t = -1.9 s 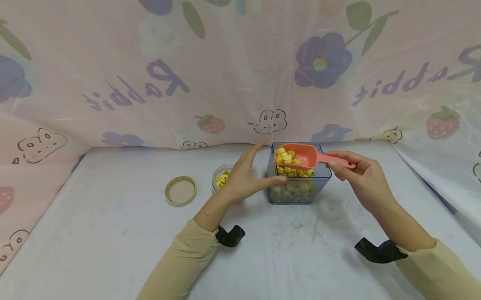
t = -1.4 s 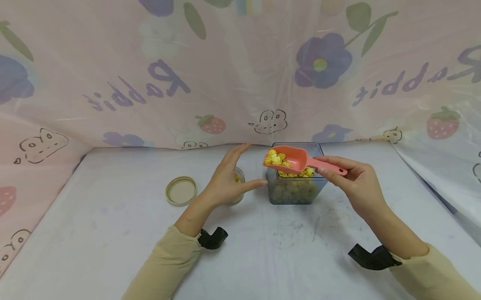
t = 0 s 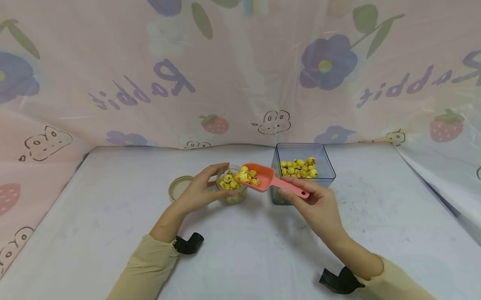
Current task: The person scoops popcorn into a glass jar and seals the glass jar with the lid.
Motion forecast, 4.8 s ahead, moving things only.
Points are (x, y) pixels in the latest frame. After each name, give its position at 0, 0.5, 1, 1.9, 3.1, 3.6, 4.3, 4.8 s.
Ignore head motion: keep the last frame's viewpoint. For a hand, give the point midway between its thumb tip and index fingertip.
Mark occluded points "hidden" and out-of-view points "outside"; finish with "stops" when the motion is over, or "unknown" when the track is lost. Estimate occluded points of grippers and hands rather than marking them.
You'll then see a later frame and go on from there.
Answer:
pink plastic scoop: (266, 179) (261, 181) (260, 176) (274, 166) (322, 154) (318, 157) (311, 159) (314, 162)
left hand: (232, 179) (231, 179) (231, 179) (233, 178) (278, 162) (288, 161) unknown
right hand: (286, 188) (277, 188) (273, 180) (297, 171) (344, 156) (334, 157) (325, 158) (328, 160)

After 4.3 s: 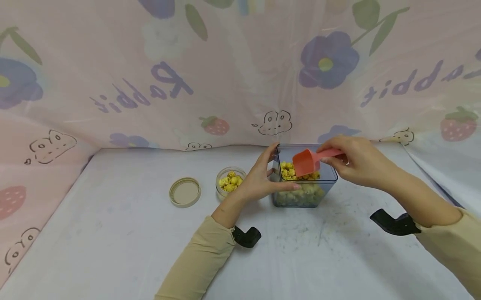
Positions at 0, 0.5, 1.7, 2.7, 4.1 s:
pink plastic scoop: (312, 161) (315, 164) (313, 173) (311, 172) (313, 166)

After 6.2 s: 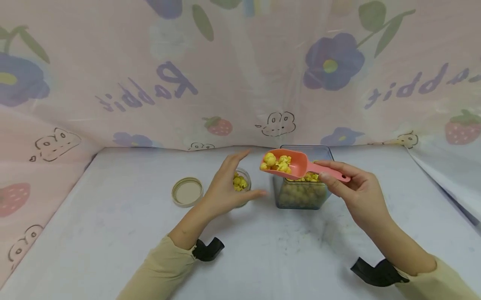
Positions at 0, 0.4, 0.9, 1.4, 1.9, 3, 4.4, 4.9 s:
pink plastic scoop: (298, 166) (273, 172) (260, 182) (251, 184) (246, 183) (250, 178) (311, 157) (309, 160)
left hand: (260, 172) (243, 177) (236, 181) stops
right hand: (323, 171) (299, 179) (283, 189) (272, 191) (267, 187) (276, 180) (341, 164) (337, 166)

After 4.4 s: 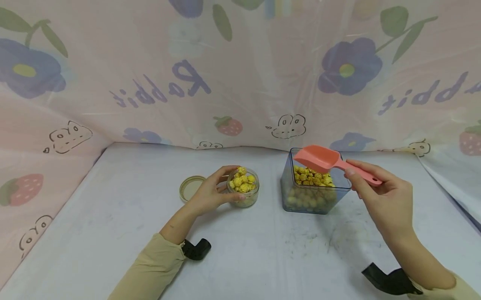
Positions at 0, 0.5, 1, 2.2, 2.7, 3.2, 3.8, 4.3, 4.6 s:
pink plastic scoop: (328, 162) (326, 164) (322, 170) stops
right hand: (354, 170) (349, 171) (344, 173) (343, 174) (346, 167) (335, 173) (314, 185) (289, 189) (276, 191)

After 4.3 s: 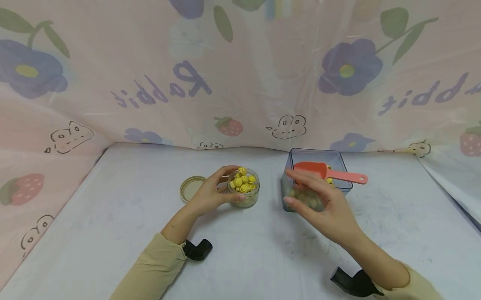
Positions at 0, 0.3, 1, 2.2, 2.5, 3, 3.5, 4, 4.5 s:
left hand: (244, 183) (244, 183) (244, 183) (244, 184) (244, 183) (239, 182) (225, 185) (206, 186) (199, 187)
right hand: (289, 189) (276, 191) (261, 191) (255, 185) stops

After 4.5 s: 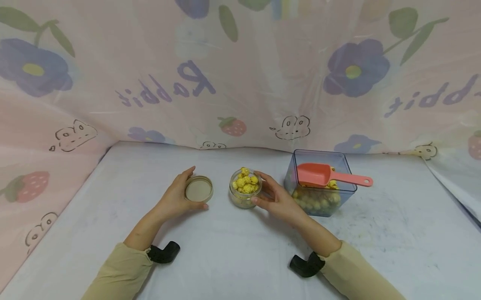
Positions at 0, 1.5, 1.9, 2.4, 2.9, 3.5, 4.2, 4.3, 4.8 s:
round beige jar lid: (198, 189) (209, 183) (213, 181) (214, 179) (216, 176) (219, 173) (229, 173) (232, 173) (239, 175)
left hand: (201, 187) (209, 184) (214, 182) (215, 178) (216, 177) (220, 173) (229, 175) (232, 175) (241, 175)

